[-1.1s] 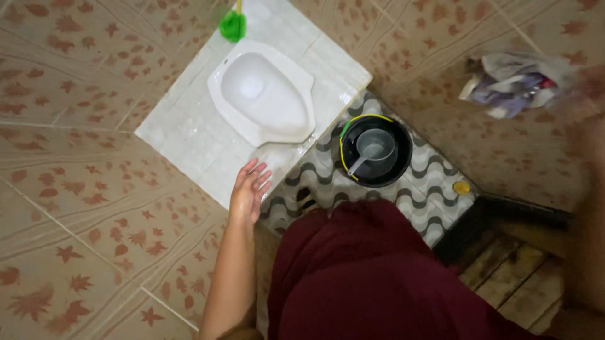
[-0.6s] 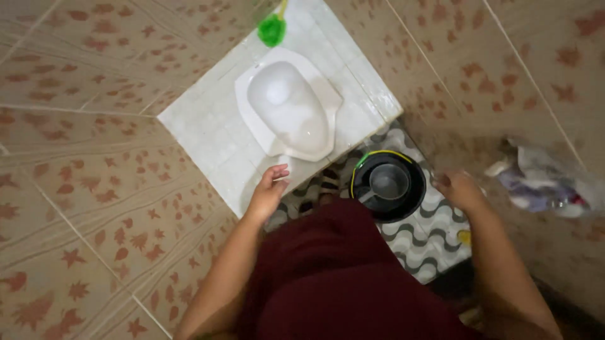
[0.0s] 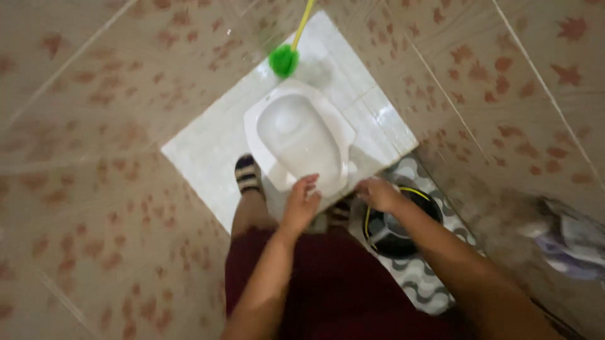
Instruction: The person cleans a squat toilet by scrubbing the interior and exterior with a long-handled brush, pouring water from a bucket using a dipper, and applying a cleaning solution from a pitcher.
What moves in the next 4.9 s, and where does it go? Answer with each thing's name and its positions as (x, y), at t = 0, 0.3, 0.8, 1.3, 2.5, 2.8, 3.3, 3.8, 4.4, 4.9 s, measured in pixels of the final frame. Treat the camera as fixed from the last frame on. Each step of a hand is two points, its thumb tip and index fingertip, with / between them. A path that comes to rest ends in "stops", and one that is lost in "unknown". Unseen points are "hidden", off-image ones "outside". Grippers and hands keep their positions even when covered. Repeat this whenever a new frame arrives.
green toilet brush with yellow handle: (298, 38) (298, 38) (298, 38) (314, 39) (349, 86) (328, 67) (339, 64) (346, 64) (344, 65) (342, 67)
left hand: (318, 193)/(315, 176) (313, 157)/(311, 141) (314, 142)/(314, 127) (312, 137)/(314, 124) (320, 137)/(319, 120) (322, 140)/(322, 124) (323, 141)/(323, 125) (323, 143)/(322, 126) (322, 145)/(320, 126) (323, 149)/(323, 132)
right hand: (361, 195)/(358, 187) (363, 158)/(361, 152) (329, 30)/(341, 17) (348, 24)/(357, 23) (380, 107)/(374, 96) (361, 93)/(354, 82) (370, 91)/(366, 81) (372, 97)/(369, 86) (375, 100)/(371, 88) (369, 98)/(366, 86)

